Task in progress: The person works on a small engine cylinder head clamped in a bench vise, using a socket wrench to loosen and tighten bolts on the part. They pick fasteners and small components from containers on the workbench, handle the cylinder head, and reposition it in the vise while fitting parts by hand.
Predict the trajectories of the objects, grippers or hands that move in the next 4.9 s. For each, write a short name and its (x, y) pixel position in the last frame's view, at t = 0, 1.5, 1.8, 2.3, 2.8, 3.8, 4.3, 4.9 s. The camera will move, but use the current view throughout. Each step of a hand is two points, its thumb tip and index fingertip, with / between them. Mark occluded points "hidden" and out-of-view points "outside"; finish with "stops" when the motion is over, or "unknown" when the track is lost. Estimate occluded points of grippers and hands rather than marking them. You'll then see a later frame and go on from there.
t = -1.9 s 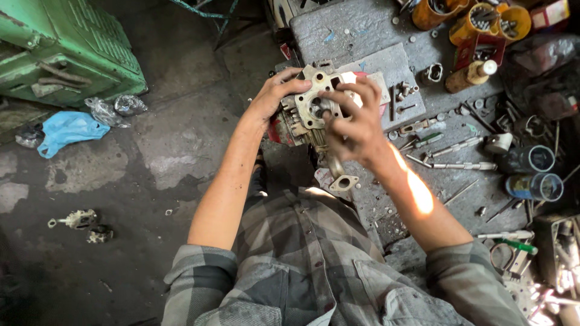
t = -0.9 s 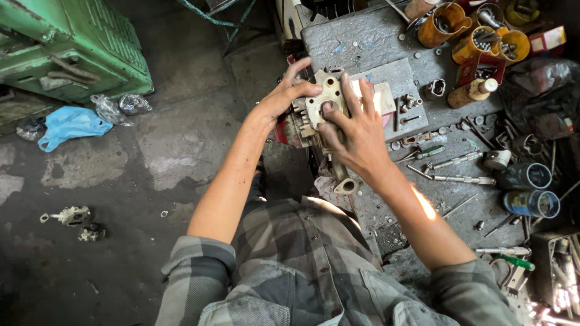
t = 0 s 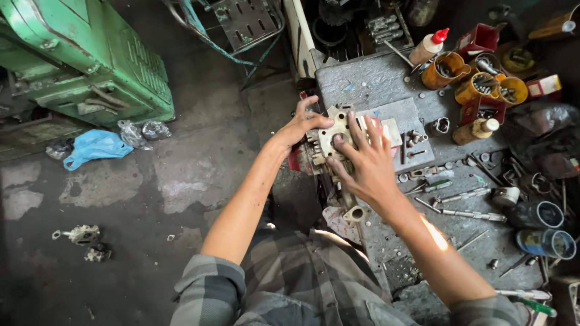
left hand: (328, 123)/(321, 101) (329, 126)/(324, 105) (329, 127)/(327, 105) (326, 131)/(336, 109) (325, 134)/(336, 117) (265, 175)/(267, 160) (291, 144)/(286, 134) (295, 154)/(293, 150)
right hand: (334, 160)/(338, 143) (335, 162)/(339, 144) (334, 164)/(340, 143) (339, 162)/(344, 148) (426, 179)/(433, 171) (445, 222)/(447, 218) (342, 196)/(335, 186) (336, 199)/(333, 182)

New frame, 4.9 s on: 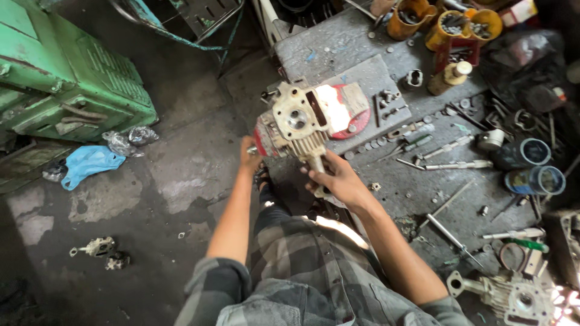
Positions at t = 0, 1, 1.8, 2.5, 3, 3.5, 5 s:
left hand: (268, 135)/(264, 132) (269, 164)/(273, 153) (228, 115)/(237, 111) (243, 107)/(248, 109) (274, 162)/(275, 163) (277, 159)/(281, 156) (309, 201)/(316, 179)
right hand: (312, 174)/(308, 157) (325, 215)/(325, 195) (328, 230)/(330, 214) (321, 200)/(335, 177) (389, 192)/(389, 184) (352, 172)/(350, 165) (366, 191)/(396, 184)

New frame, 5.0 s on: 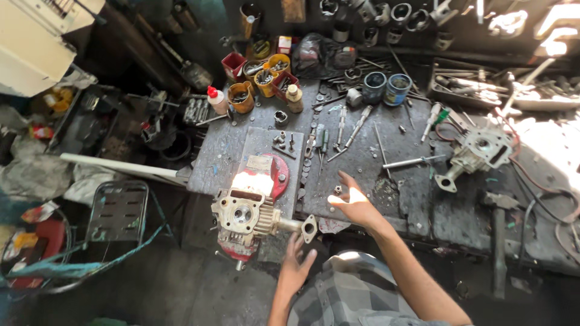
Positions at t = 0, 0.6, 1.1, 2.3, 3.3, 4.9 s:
left hand: (313, 249)/(300, 231) (304, 161)/(294, 149) (308, 174)/(304, 173) (322, 206)/(323, 198) (340, 211)/(341, 200) (348, 206)/(349, 193)
right hand: (332, 200)/(341, 175) (350, 191)/(345, 186) (365, 174)/(366, 162) (402, 95)/(400, 88) (405, 98)/(400, 88) (403, 104)/(400, 91)

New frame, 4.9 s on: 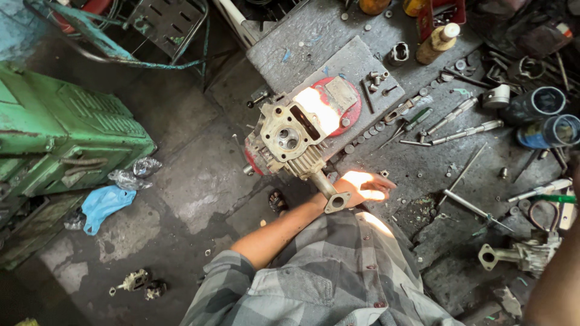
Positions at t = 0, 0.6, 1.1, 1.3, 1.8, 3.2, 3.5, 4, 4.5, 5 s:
small engine valve: hidden hidden (417, 259) (420, 257) (423, 250) (372, 187) (367, 185) (432, 225) (365, 242) (297, 127)
left hand: (382, 197)/(393, 186) (391, 253)/(418, 266) (413, 263)/(418, 265) (409, 259)/(414, 265) (411, 256)/(404, 256) (359, 187)/(354, 188) (355, 188)/(347, 184) (413, 231)/(401, 224) (358, 271)/(359, 282) (273, 244)/(268, 254)
right hand: (548, 154)/(565, 137) (499, 232)/(464, 184) (450, 293)/(421, 227) (422, 296)/(416, 229) (396, 288)/(425, 235) (546, 137)/(560, 124) (554, 180)/(516, 128) (458, 255)/(434, 225) (369, 248)/(382, 245) (299, 131)/(303, 112)

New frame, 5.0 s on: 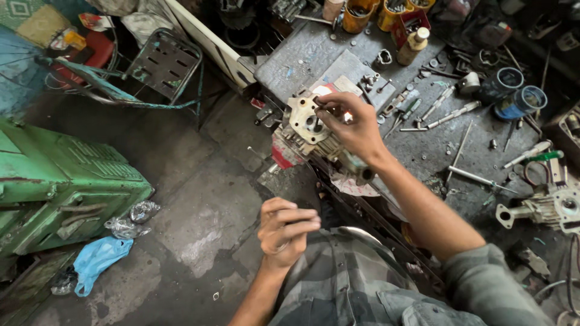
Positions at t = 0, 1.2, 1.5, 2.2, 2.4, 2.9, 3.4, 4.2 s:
left hand: (315, 219)/(315, 224) (310, 171)/(298, 151) (318, 163)/(311, 123) (303, 166)/(305, 130) (282, 164)/(284, 133) (276, 160)/(276, 131) (277, 162)/(268, 134) (319, 159)/(326, 122)
right hand: (320, 120)/(321, 102) (332, 142)/(322, 126) (372, 129)/(372, 119) (365, 104)/(372, 105) (358, 109)/(366, 106) (421, 114)/(411, 103) (315, 180)/(313, 160) (318, 137)/(313, 135)

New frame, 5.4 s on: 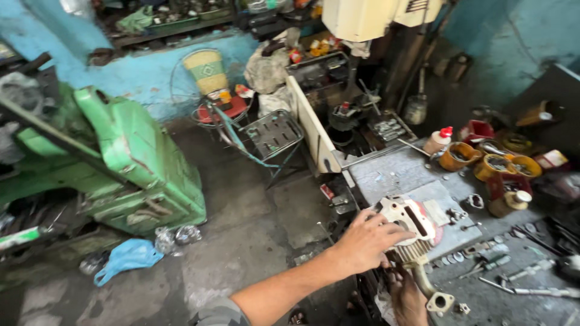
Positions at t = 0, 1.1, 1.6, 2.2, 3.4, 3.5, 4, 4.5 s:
left hand: (386, 270)/(414, 234) (382, 267)/(402, 246) (378, 263)/(400, 244) (379, 262)/(403, 245) (375, 265)/(398, 241) (376, 265)/(398, 241) (376, 259)/(397, 241) (377, 266)/(397, 244)
right hand: (401, 261)/(402, 254) (401, 277)/(390, 273) (397, 281)/(388, 275) (390, 290)/(389, 273) (400, 283)/(390, 276) (399, 285)/(391, 276) (392, 283)/(388, 273) (389, 285)/(386, 274)

